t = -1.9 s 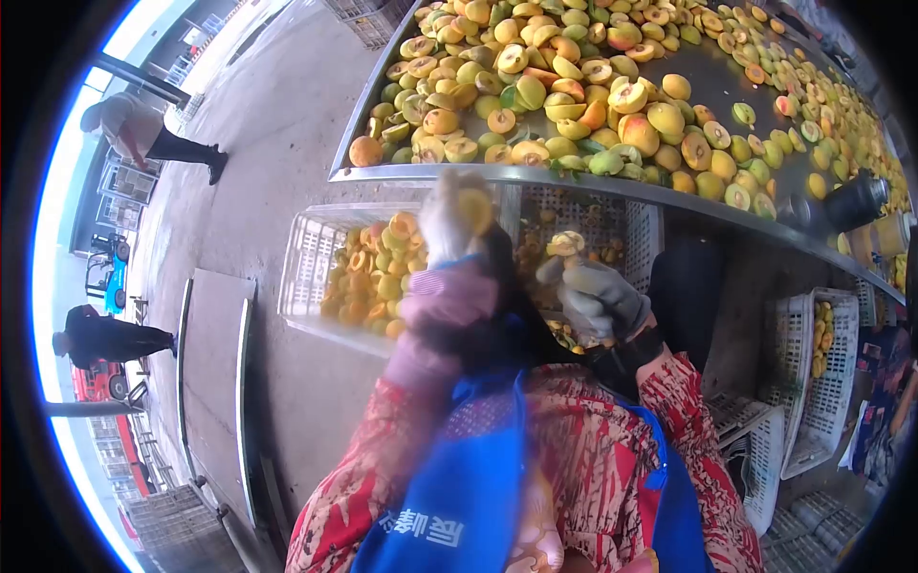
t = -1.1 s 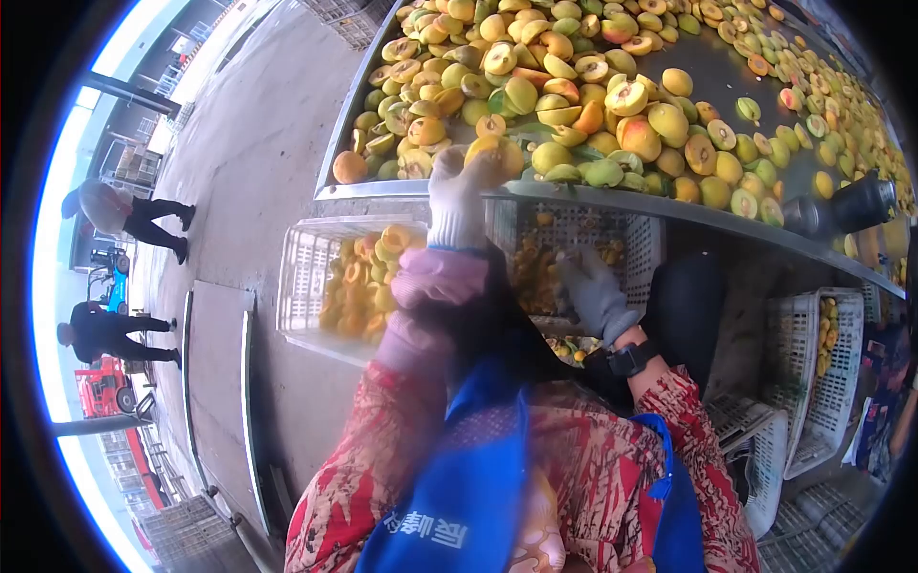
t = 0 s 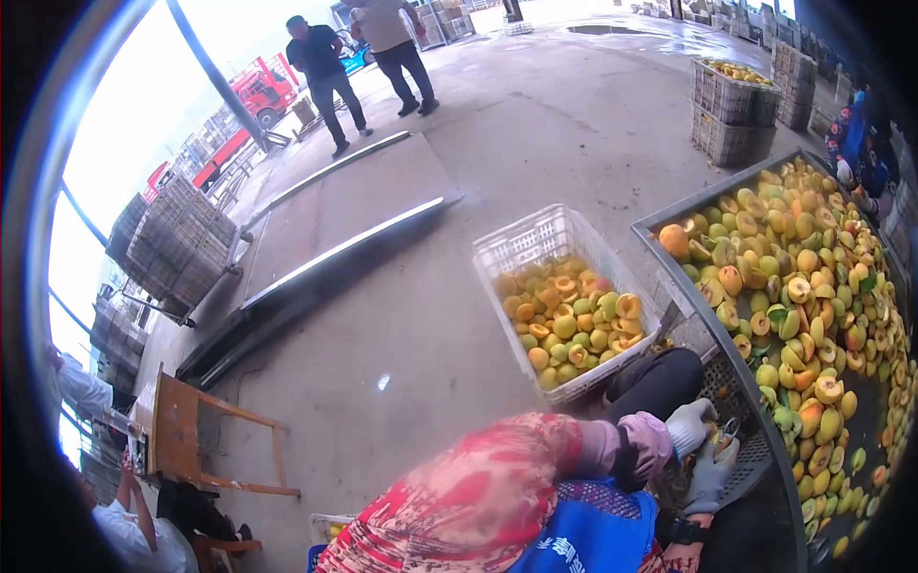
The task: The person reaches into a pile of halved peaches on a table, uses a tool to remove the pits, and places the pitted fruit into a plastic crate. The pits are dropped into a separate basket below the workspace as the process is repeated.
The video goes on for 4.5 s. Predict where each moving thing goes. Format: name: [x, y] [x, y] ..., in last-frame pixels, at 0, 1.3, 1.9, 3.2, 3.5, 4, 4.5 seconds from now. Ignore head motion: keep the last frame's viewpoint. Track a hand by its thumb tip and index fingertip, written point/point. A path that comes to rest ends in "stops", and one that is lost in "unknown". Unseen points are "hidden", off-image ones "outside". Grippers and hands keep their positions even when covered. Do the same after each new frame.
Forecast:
metal pitting tool: [729, 428] [709, 444] [719, 462] [739, 454] [749, 428] [720, 428] [719, 433]
golden peach half: hidden hidden hidden [806, 321] [753, 373] [736, 414] [732, 418]
left hand: [710, 429]/[710, 420] [738, 406]/[735, 418] [740, 430]/[734, 441] [805, 334]/[805, 315] [765, 345]/[762, 360] [744, 395]/[741, 397] [740, 400]/[735, 402]
right hand: [704, 441]/[714, 431] [701, 444]/[696, 440] [705, 467]/[704, 476] [727, 449]/[729, 449] [736, 438]/[731, 436] [709, 427]/[714, 427] [714, 436]/[708, 431]

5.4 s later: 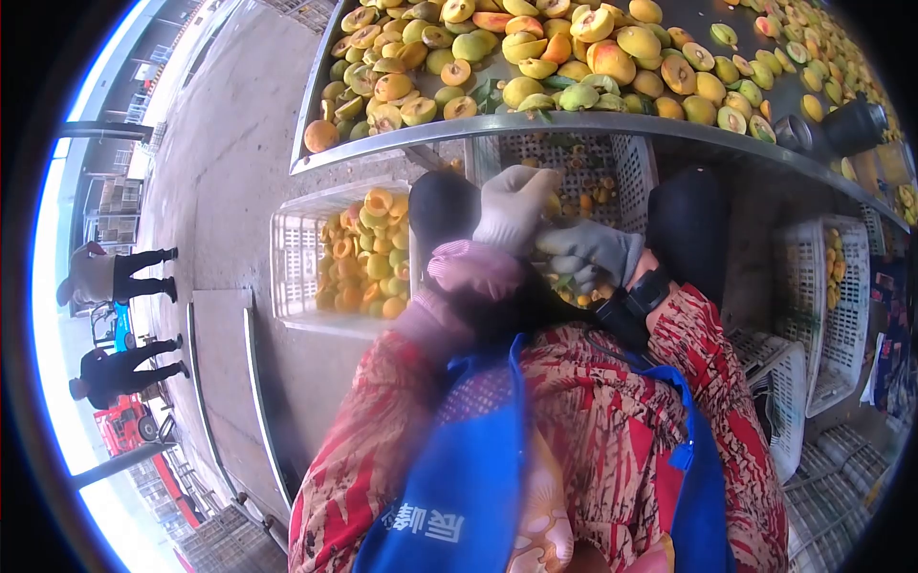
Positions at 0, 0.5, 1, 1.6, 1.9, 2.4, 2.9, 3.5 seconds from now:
metal pitting tool: [549, 225] [544, 228] [567, 168] [546, 189] [576, 160] [565, 164] [561, 168] [564, 156]
golden peach half: [546, 203] [547, 200] [495, 154] [533, 167] [504, 155] hidden hidden hidden
orange-fleshed peach half: hidden hidden hidden hidden hidden hidden [487, 65] [549, 33]
left hand: [548, 172]/[552, 187] [542, 170]/[550, 183] [472, 145]/[493, 137] [535, 173]/[518, 151] [504, 148]/[495, 138] [481, 71]/[455, 46] [480, 63]/[477, 54] [537, 44]/[533, 20]
right hand: [547, 247]/[554, 253] [551, 255]/[555, 260] [556, 193]/[561, 177] [545, 203]/[533, 191] [557, 181]/[549, 162] [552, 174]/[550, 167] [555, 182]/[554, 181] [571, 167]/[560, 164]

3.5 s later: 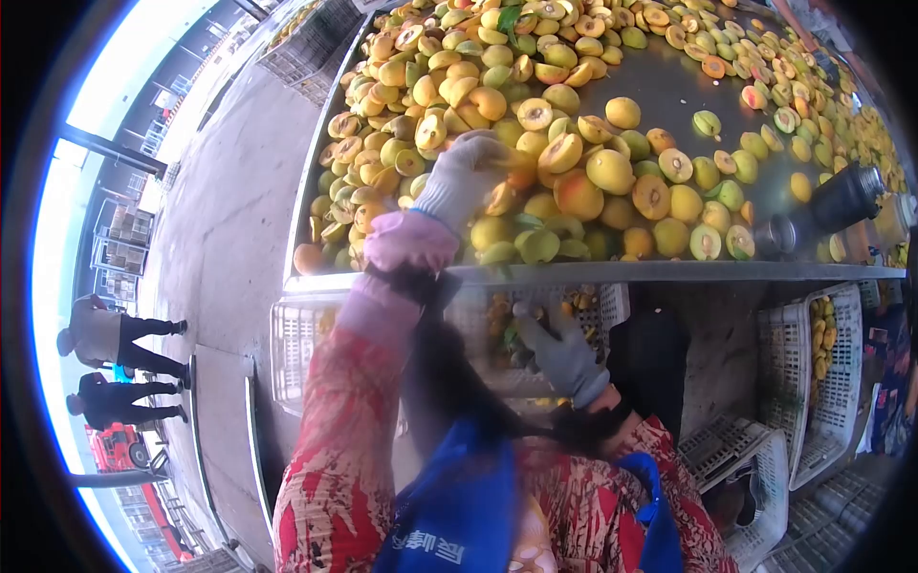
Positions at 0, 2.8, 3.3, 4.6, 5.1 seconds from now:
metal pitting tool: [522, 311] hidden [505, 373] [521, 376] [491, 349]
orange-fleshed peach half: [514, 169] [492, 328] [515, 352] hidden hidden
large yellow peach half: hidden hidden hidden [497, 315] [476, 339]
left hand: [502, 183]/[498, 155] [488, 312]/[496, 315] [501, 317]/[524, 323] [454, 320]/[460, 275] [455, 329]/[475, 311]
right hand: [527, 325]/[519, 317] [503, 391]/[495, 392] [510, 383]/[512, 410] [522, 328]/[503, 328] [489, 370]/[500, 362]

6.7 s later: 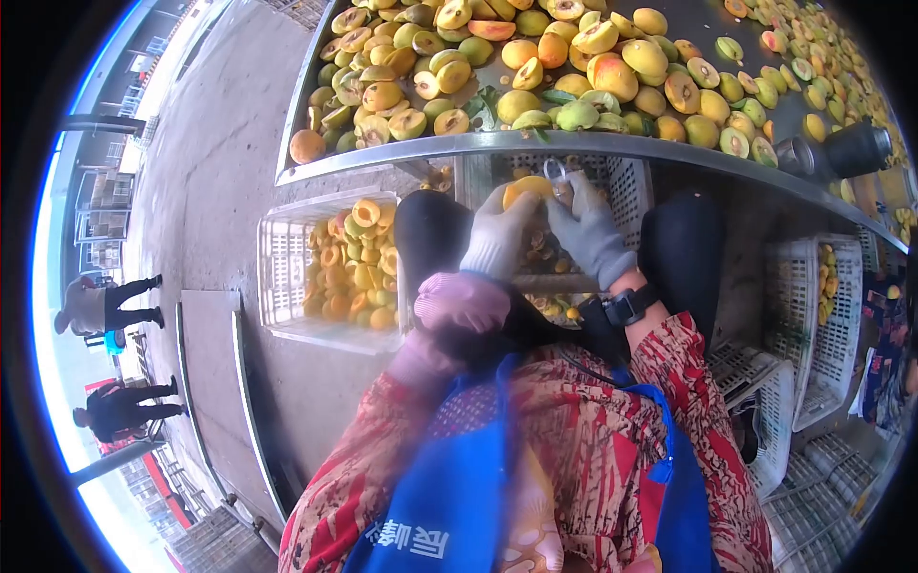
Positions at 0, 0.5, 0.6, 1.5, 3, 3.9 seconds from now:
metal pitting tool: [556, 178] [523, 229] [515, 241] [536, 221] [528, 220] [531, 250]
large yellow peach half: [528, 193] [531, 221] [519, 207] [523, 210] [518, 198] [523, 218]
left hand: [529, 193]/[531, 189] [507, 198]/[534, 202] [493, 192]/[521, 189] [505, 185]/[515, 180] [509, 173]/[511, 172] [509, 193]/[517, 194]
right hand: [544, 199]/[550, 190] [539, 229]/[536, 213] [519, 262]/[515, 245] [532, 235]/[537, 240] [522, 224]/[518, 221] [523, 266]/[519, 274]

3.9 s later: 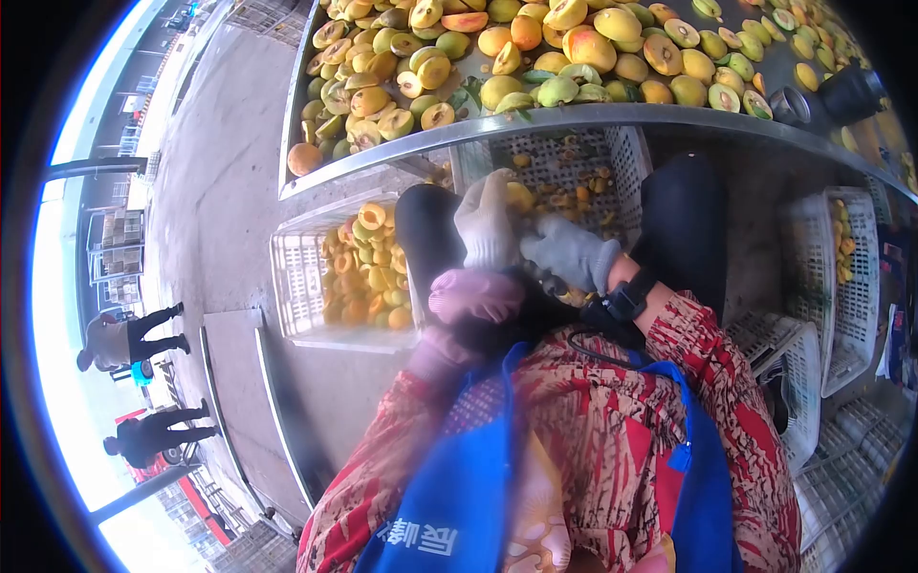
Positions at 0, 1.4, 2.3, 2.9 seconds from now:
metal pitting tool: [528, 229] [531, 223] [584, 131] [525, 203]
large yellow peach half: [516, 199] [536, 196] hidden hidden
yellow peach half: hidden hidden [521, 82] [490, 194]
left hand: [498, 176]/[508, 176] [507, 161]/[539, 163] [519, 89]/[533, 74] [462, 182]/[489, 167]
right hand: [520, 246]/[519, 256] [545, 244]/[546, 265] [570, 153]/[560, 150] [517, 225]/[518, 223]

